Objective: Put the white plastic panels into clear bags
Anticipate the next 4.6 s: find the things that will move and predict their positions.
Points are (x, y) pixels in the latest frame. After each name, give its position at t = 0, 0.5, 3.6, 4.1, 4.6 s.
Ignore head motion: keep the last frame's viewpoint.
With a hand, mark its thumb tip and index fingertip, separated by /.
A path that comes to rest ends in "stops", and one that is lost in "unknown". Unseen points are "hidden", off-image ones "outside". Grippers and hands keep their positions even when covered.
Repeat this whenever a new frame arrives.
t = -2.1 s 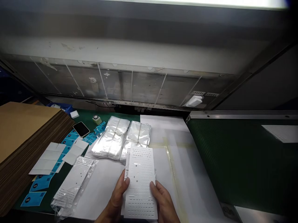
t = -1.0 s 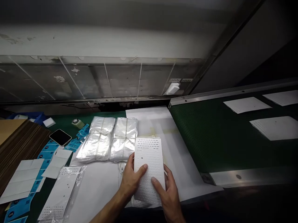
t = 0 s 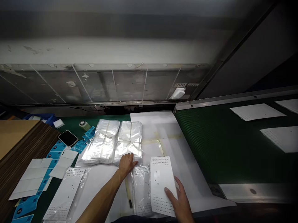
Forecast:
pair of white plastic panels: (162, 185) (159, 184) (129, 206) (131, 185) (132, 168)
clear plastic bag: (129, 141) (131, 142) (132, 188) (132, 192) (131, 195)
left hand: (137, 160)/(135, 159) (135, 158)/(134, 157) (118, 190)/(119, 182) unknown
right hand: (168, 184)/(175, 177) (163, 185)/(159, 181) (146, 200)/(147, 206) unknown

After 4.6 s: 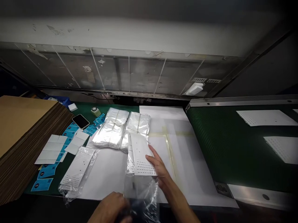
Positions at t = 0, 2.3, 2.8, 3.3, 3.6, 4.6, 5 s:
pair of white plastic panels: (142, 155) hidden hidden (149, 173) stops
clear plastic bag: (142, 177) hidden hidden (149, 181) stops
pair of white plastic panels: (284, 149) outside outside (212, 116) (146, 155) (127, 177) (144, 177)
right hand: (146, 157)/(148, 148) outside (277, 114)/(272, 117) (197, 131)/(194, 128) (156, 161)/(151, 157) (157, 161)/(156, 156) (153, 171)/(158, 163)

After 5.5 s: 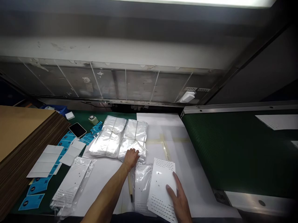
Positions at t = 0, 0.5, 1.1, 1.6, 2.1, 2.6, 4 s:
pair of white plastic panels: (162, 188) (160, 184) (140, 160) (162, 160) (150, 196) (135, 188) (128, 173)
clear plastic bag: (134, 139) (134, 142) (136, 172) (138, 168) (149, 152) (138, 169) (135, 194)
left hand: (140, 156)/(138, 154) (136, 150)/(135, 150) (133, 160)/(135, 161) (133, 161)/(132, 157) (129, 158)/(133, 155) (129, 172)/(136, 173) outside
right hand: (170, 181)/(176, 174) (164, 178)/(161, 176) (141, 163)/(137, 163) (165, 162)/(161, 158) (154, 189)/(150, 185) (151, 173)/(149, 167) (135, 167)/(133, 159)

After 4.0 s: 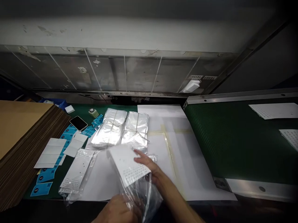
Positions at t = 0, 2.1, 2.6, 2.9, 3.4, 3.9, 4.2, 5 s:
pair of white plastic panels: (291, 139) outside outside (275, 121) (141, 155) hidden (97, 208) (146, 182)
right hand: (136, 158)/(135, 150) outside unknown

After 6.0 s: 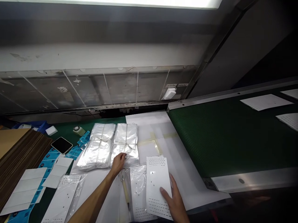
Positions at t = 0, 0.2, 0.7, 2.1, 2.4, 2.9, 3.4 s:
pair of white plastic panels: (158, 186) (153, 180) (135, 157) (131, 200) (137, 193) (131, 183) (126, 173)
clear plastic bag: (126, 143) (126, 145) (130, 169) (147, 156) (134, 165) (127, 182) (132, 193)
left hand: (127, 154)/(127, 155) (124, 154)/(124, 154) (124, 163)/(127, 160) (120, 160)/(124, 156) (120, 167)/(121, 158) (110, 178)/(114, 166) outside
right hand: (164, 184)/(168, 174) (157, 179)/(155, 171) (133, 171)/(133, 170) (147, 212)/(145, 209) (145, 191)/(146, 178) (139, 183)/(138, 184) (130, 167)/(130, 158)

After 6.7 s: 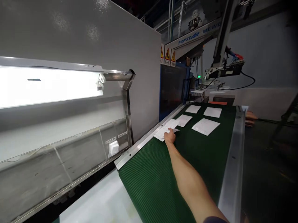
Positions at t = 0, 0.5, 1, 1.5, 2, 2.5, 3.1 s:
white plastic panel: (162, 135) (148, 209) hidden hidden hidden hidden hidden
white plastic panel: (168, 129) outside hidden hidden hidden hidden hidden
right hand: (166, 130)/(168, 129) (162, 180)/(160, 171) unknown

